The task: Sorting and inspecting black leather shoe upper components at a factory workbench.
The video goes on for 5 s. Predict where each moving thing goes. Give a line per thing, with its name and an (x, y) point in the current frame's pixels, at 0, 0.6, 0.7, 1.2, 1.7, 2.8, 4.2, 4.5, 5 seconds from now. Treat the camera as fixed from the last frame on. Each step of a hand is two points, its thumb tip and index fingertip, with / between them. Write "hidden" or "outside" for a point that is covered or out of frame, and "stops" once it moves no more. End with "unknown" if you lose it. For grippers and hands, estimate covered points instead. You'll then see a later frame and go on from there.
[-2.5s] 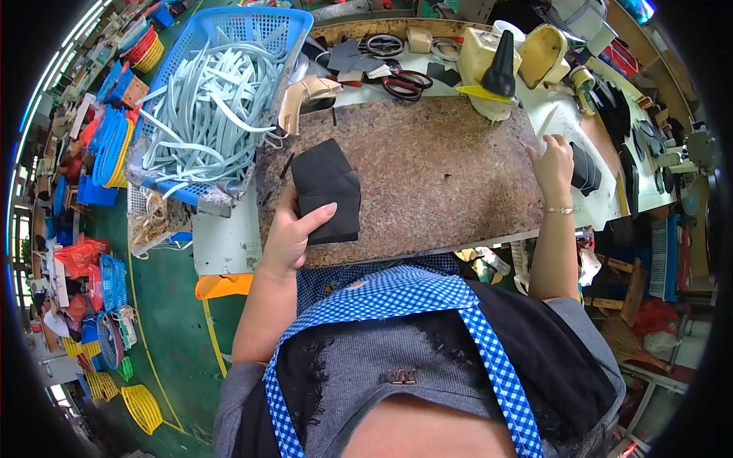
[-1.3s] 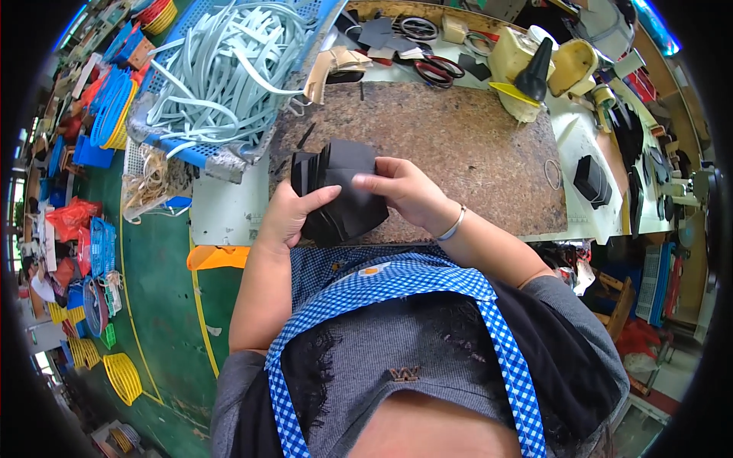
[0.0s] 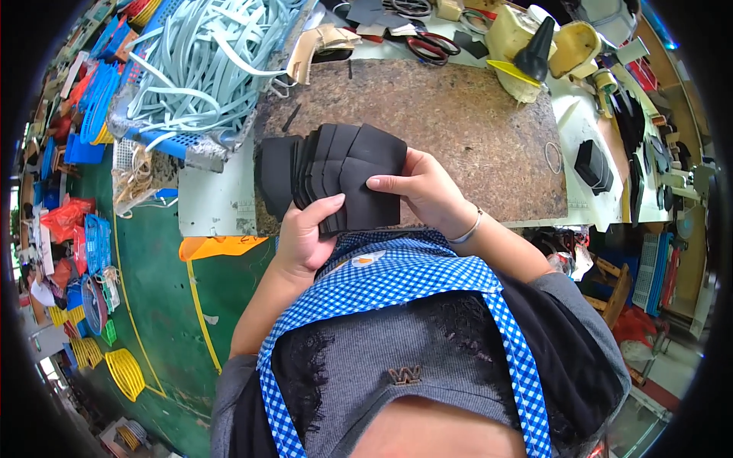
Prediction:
stack of black leather pieces: (349, 175) (289, 171) (304, 171) (305, 167) (320, 163) (295, 166) (298, 168) (294, 167) (307, 166)
black leather piece: (372, 174) (373, 142) (366, 129) hidden hidden hidden hidden hidden hidden
black leather piece: hidden hidden hidden hidden hidden hidden (341, 155) (376, 125) (370, 110)
left hand: (337, 195)/(344, 167) (296, 194)/(280, 167) (311, 195)/(297, 168) (314, 188)/(301, 162) (329, 181)/(320, 157) (304, 181)/(292, 161) (297, 178)/(282, 158) (290, 178)/(276, 158) (301, 176)/(287, 156)
right hand: (371, 181)/(366, 156) (367, 152)/(382, 122) (354, 166)/(364, 142) (381, 132)/(396, 104) (353, 160)/(362, 157) (361, 165)/(358, 151) (351, 160)/(355, 156) (368, 131)/(388, 104) (361, 147)/(375, 134)

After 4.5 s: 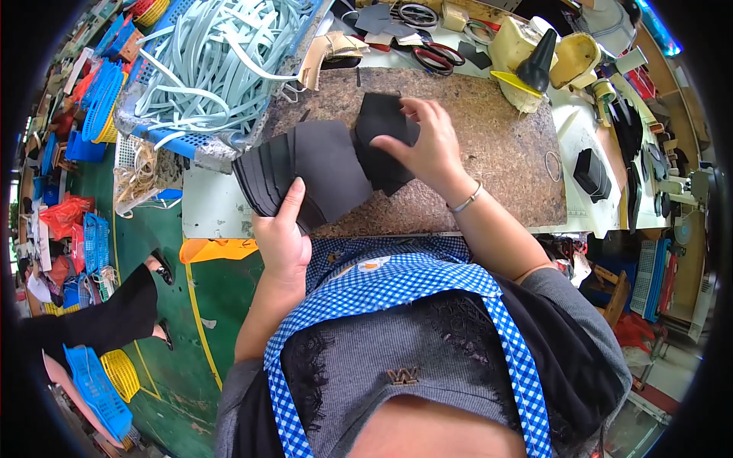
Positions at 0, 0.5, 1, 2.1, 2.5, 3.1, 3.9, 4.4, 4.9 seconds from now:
stack of black leather pieces: (304, 171) (316, 170) (307, 169) (318, 172) (323, 174) (321, 171) (319, 176) (375, 166) (413, 158)
black leather piece: (385, 132) (379, 117) hidden hidden hidden hidden hidden hidden hidden
black leather piece: hidden hidden hidden hidden hidden hidden (369, 167) (482, 156) (520, 154)
left hand: (300, 181)/(286, 161) (310, 179)/(297, 160) (318, 182)/(304, 160) (329, 182)/(317, 167) (347, 190)/(334, 176) (345, 190)/(326, 166) (339, 195)/(315, 157) (388, 181)/(377, 154) (425, 182)/(413, 155)
right hand: (376, 137)/(396, 112) (370, 153)/(383, 141) (373, 148)/(382, 138) (356, 191)/(355, 173) (363, 188)/(359, 177) (367, 183)/(364, 177) (382, 171)/(375, 161) (459, 162)/(470, 148) (476, 161)/(494, 150)

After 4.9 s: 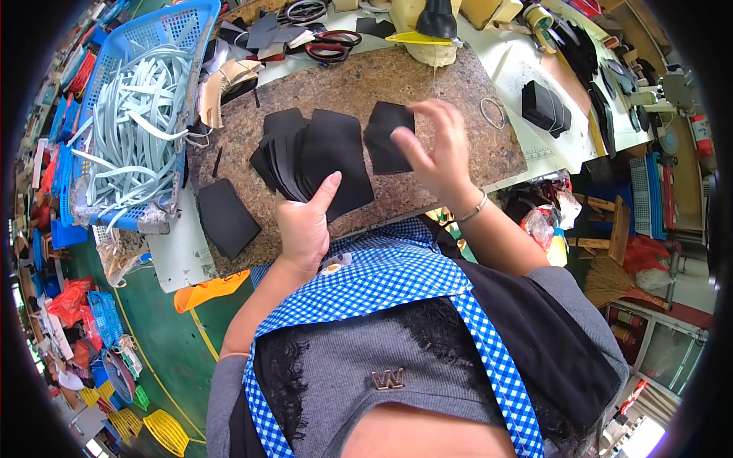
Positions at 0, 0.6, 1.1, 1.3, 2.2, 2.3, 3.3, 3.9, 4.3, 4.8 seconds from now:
stack of black leather pieces: (323, 160) (325, 164) (315, 163) (323, 166) (317, 170) (316, 173) (313, 169) (309, 173) (298, 174) (317, 176)
black leather piece: (337, 155) (361, 154) (387, 127) (387, 127) hidden hidden hidden hidden hidden hidden
black leather piece: hidden hidden hidden hidden hidden hidden hidden (360, 167) (350, 174) (384, 128)
left hand: (342, 181)/(324, 157) (339, 182)/(330, 160) (319, 179)/(309, 163) (337, 181)/(328, 164) (325, 181)/(322, 164) (329, 183)/(325, 167) (325, 184)/(323, 171) (324, 179)/(321, 166) (322, 183)/(313, 164) (323, 183)/(312, 166)
right hand: (389, 141)/(408, 121) (374, 154)/(381, 154) (405, 118)/(420, 110) (368, 157)/(388, 157) (369, 158)/(371, 158) (366, 162)/(369, 163) (356, 183)/(374, 180) (372, 155)/(373, 159) (371, 159)/(357, 148) (372, 156)/(387, 125)

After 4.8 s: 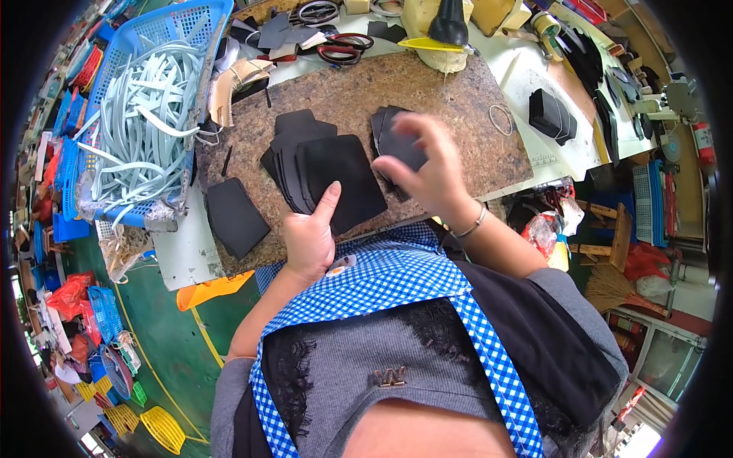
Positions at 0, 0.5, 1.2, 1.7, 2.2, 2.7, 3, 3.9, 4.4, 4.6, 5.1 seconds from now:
stack of black leather pieces: (329, 177) (329, 182) (319, 179) (324, 183) (332, 181) (328, 182) (315, 181) (306, 182) (308, 182) (307, 186) (287, 204)
black leather piece: hidden hidden hidden hidden hidden hidden hidden hidden hidden (437, 92) (412, 131)
left hand: (335, 185)/(324, 168) (338, 189)/(330, 171) (334, 188)/(321, 167) (340, 191)/(331, 170) (342, 192)/(327, 166) (332, 189)/(322, 171) (339, 194)/(325, 171) (334, 196)/(320, 175) (334, 199)/(319, 173) (314, 199)/(302, 172) (294, 219)/(274, 189)
right hand: (383, 160)/(399, 130) (372, 165)/(372, 160) (384, 189)/(359, 159) (377, 179)/(367, 166) (374, 170)/(386, 160) (371, 170)/(375, 159) (356, 199)/(357, 186) (351, 192)/(349, 186) (356, 181)/(355, 177) (437, 106)/(437, 100) (320, 189)/(315, 177)

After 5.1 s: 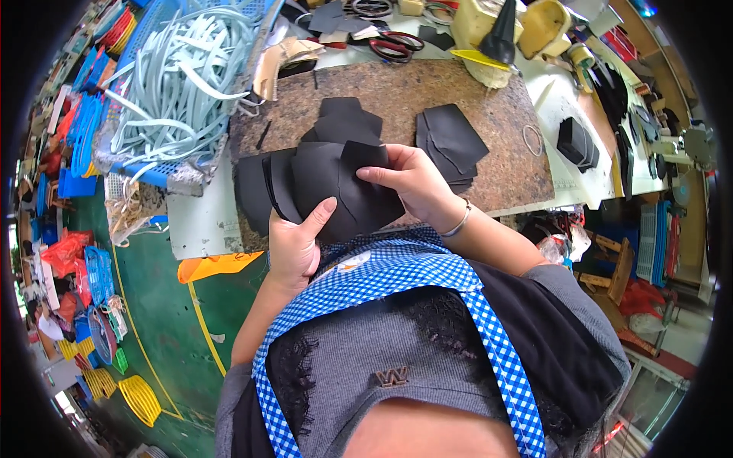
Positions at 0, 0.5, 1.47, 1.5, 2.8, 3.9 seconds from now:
stack of black leather pieces: (326, 185) (291, 192) (299, 192) (300, 193) (291, 189) (303, 195)
left hand: (332, 202)/(314, 169) (304, 202)/(285, 174) (291, 194)/(294, 175) (290, 194)/(292, 175) (293, 190)/(283, 172) (309, 193)/(299, 173)
right hand: (362, 176)/(357, 164) (328, 190)/(323, 177) (328, 178)/(339, 181) (329, 179)/(340, 180) (329, 173)/(340, 174) (331, 186)/(334, 184)

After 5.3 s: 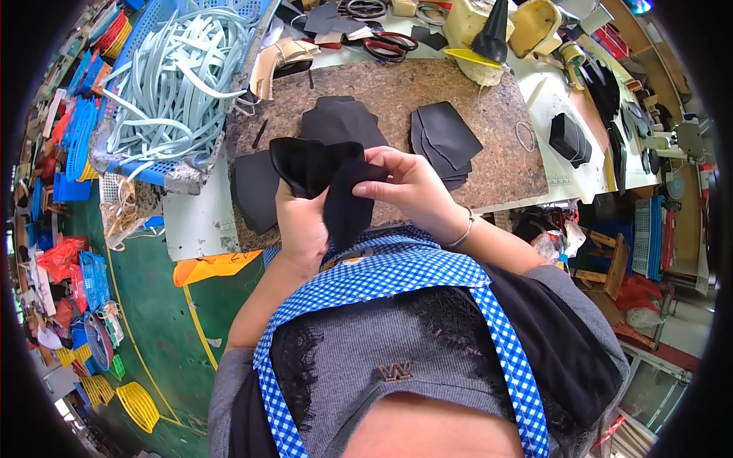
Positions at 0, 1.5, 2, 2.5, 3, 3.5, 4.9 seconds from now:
stack of black leather pieces: (326, 177) (349, 176) (356, 176) (348, 176) (324, 171) (313, 168) (361, 175)
left hand: (339, 177)/(324, 154) (351, 189)/(345, 166) (352, 178)/(347, 161) (353, 180)/(345, 156) (339, 170)/(337, 158) (332, 167)/(331, 154) (337, 177)/(344, 175)
right hand: (359, 191)/(358, 174) (380, 188)/(385, 175) (390, 168)/(380, 154) (376, 183)/(371, 164) (409, 171)/(397, 124) (402, 171)/(388, 150) (378, 173)/(372, 154)

